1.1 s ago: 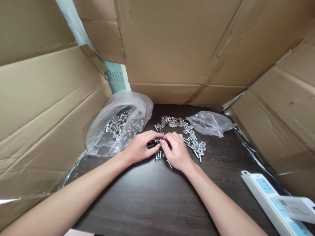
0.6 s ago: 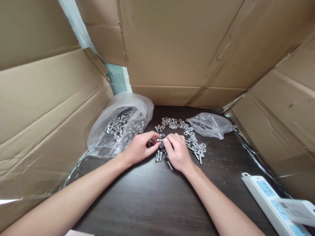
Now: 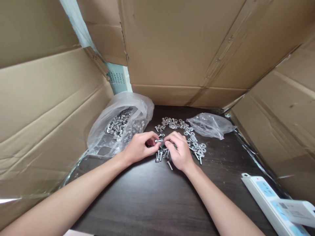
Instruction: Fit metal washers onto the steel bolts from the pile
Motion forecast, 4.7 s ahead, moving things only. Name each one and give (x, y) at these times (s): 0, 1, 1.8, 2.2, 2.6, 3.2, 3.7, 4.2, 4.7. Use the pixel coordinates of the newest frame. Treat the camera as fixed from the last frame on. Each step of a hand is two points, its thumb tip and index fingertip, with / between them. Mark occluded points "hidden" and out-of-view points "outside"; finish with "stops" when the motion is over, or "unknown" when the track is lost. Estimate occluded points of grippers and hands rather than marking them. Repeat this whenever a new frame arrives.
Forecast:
right hand: (166, 141)/(164, 145) (167, 144)/(163, 138) (167, 145)/(160, 138) (169, 144)/(161, 140) (168, 143)/(161, 140) (163, 141)/(161, 142) (165, 142)/(161, 138) (165, 143)/(161, 139) (165, 139)/(164, 146)

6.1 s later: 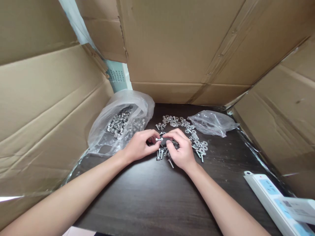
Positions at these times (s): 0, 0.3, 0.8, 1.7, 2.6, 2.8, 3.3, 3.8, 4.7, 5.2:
right hand: (168, 140)/(163, 140) (164, 140)/(161, 142) (162, 141)/(161, 143) (167, 138)/(164, 140) (166, 139)/(163, 140) (165, 141)/(163, 142) (164, 141)/(162, 142) (164, 140)/(162, 143) (165, 138)/(163, 140) (166, 136)/(163, 143)

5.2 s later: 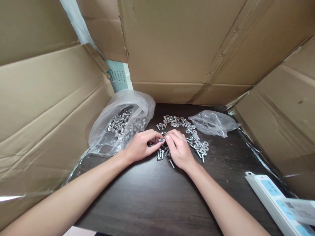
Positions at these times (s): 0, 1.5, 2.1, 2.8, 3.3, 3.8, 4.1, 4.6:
right hand: (167, 136)/(164, 143) (166, 142)/(163, 144) (169, 145)/(163, 141) (168, 142)/(163, 140) (169, 142)/(163, 140) (165, 141)/(163, 141) (166, 139)/(164, 145) (166, 138)/(163, 142)

